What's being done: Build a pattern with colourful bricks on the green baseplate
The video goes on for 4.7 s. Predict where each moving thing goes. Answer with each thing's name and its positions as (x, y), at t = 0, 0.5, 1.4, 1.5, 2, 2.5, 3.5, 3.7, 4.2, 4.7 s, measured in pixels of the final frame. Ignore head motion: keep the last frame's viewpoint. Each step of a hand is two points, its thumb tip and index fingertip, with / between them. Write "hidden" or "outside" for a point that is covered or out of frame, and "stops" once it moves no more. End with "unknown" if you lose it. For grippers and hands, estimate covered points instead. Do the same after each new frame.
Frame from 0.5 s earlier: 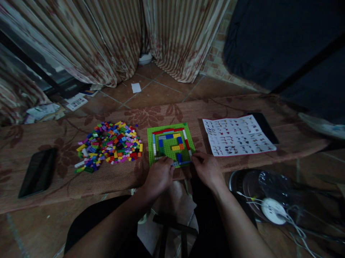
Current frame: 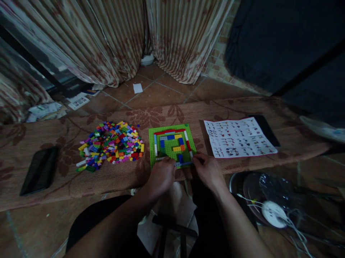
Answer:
grey brick: (177, 165) (178, 165) (177, 165) (177, 165) (177, 165) (173, 165) (183, 151) (181, 151) (177, 154) (205, 142)
left hand: (174, 167)/(175, 168) (174, 168)/(175, 169) (174, 169)/(174, 167) (174, 169)/(175, 167) (175, 168)/(175, 167) (155, 149)/(156, 148) (152, 146)/(157, 147) (161, 149)/(165, 149) (172, 155)/(175, 153) (148, 143)/(152, 140)
right hand: (194, 158)/(191, 158) (194, 158)/(192, 158) (198, 153)/(197, 153) (198, 153)/(196, 153) (197, 152)/(195, 153) (179, 165)/(177, 160) (182, 155)/(183, 147) (182, 154)/(181, 147) (178, 157)/(178, 149) (200, 144)/(203, 137)

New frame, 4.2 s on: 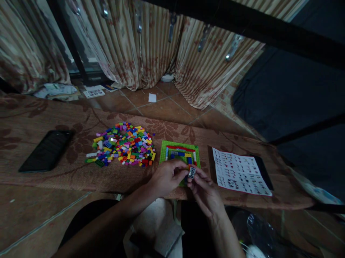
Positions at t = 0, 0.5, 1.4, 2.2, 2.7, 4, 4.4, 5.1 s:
grey brick: (192, 173) (214, 168) (203, 158) (201, 157) hidden (202, 155) (186, 153) hidden
left hand: (187, 172)/(189, 171) (166, 154)/(168, 152) (161, 158)/(163, 159) (161, 160)/(163, 160) (159, 160)/(163, 160) unknown
right hand: (194, 176)/(193, 168) (211, 168)/(213, 163) (204, 158)/(203, 155) (199, 156)/(200, 154) (199, 156)/(201, 154) (203, 153)/(202, 154) (189, 153)/(187, 150) (137, 145)/(137, 140)

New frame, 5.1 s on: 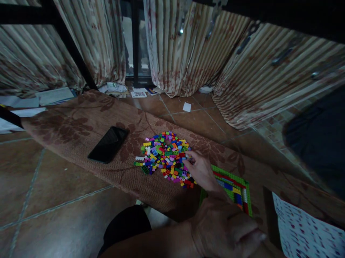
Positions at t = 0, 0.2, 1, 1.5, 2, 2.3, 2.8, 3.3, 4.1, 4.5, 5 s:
small white brick: hidden hidden hidden hidden (171, 154) (197, 161) (238, 179) (255, 192) (255, 193) hidden hidden
left hand: (262, 238)/(248, 234) (259, 233)/(244, 230) (257, 237)/(246, 241) (260, 236)/(248, 233) (256, 231)/(241, 231) (248, 220)/(246, 224) (236, 178)/(232, 188) (261, 194)/(252, 197) (259, 194)/(254, 197) (256, 191)/(248, 194) (249, 188)/(242, 192)
right hand: (185, 160)/(183, 153) (171, 159)/(169, 153) (172, 156)/(171, 153) (171, 156)/(168, 156) (170, 153)/(169, 155) (198, 161)/(195, 163) (241, 180)/(234, 175) (259, 196)/(251, 187) (281, 196)/(274, 194) (256, 185)/(251, 185) (254, 187)/(250, 188)

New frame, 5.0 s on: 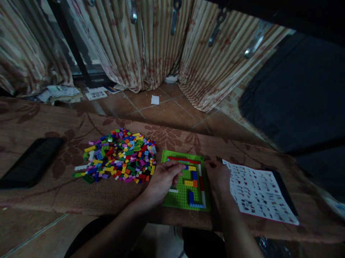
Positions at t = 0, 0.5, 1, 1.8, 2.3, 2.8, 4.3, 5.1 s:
left hand: (186, 166)/(184, 172) (184, 165)/(183, 172) (183, 165)/(182, 172) (183, 165)/(182, 171) (181, 164)/(181, 170) (180, 163)/(180, 169) (167, 160)/(167, 159) (166, 161)/(167, 159)

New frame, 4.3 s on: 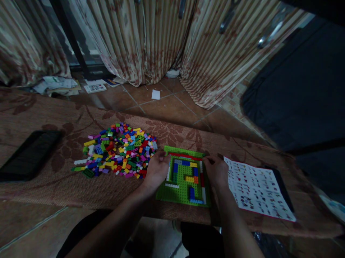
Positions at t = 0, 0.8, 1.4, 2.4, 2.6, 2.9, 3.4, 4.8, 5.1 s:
left hand: (168, 156)/(168, 155) (167, 157)/(168, 155) (167, 158)/(168, 155) (167, 158)/(167, 155) (167, 158)/(167, 154) (167, 157)/(167, 154) (168, 157)/(167, 153) (188, 196)/(189, 197) (189, 193)/(189, 195)
right hand: (206, 158)/(203, 159) (205, 158)/(203, 158) (206, 159)/(204, 158) (206, 158)/(202, 159) (205, 159)/(202, 160) (206, 159)/(203, 158) (212, 158)/(210, 157) (129, 163)/(130, 158) (138, 163)/(138, 160)

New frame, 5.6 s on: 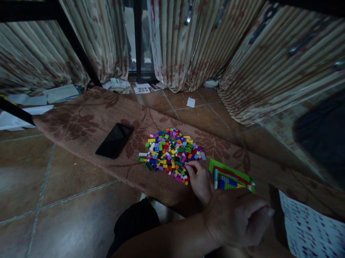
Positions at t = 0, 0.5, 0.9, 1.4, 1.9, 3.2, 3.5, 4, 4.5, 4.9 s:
small purple brick: (186, 165) (216, 170) (242, 188) (239, 181) (240, 187) hidden hidden hidden hidden hidden
left hand: (273, 216)/(264, 216) (259, 199)/(267, 199) (242, 192)/(247, 185) (241, 185)/(242, 181) (240, 190)/(240, 189) (240, 190)/(237, 191) (241, 191)/(238, 191) (240, 190)/(236, 192) (238, 189)/(234, 193) (238, 189)/(234, 194)
right hand: (188, 165)/(186, 166) (228, 172)/(220, 171) (252, 188)/(245, 182) (312, 208)/(299, 202) (321, 213)/(309, 207) (325, 215)/(312, 209) (323, 214)/(310, 208) (319, 213)/(308, 208) (320, 213)/(308, 207) (317, 212)/(305, 207)

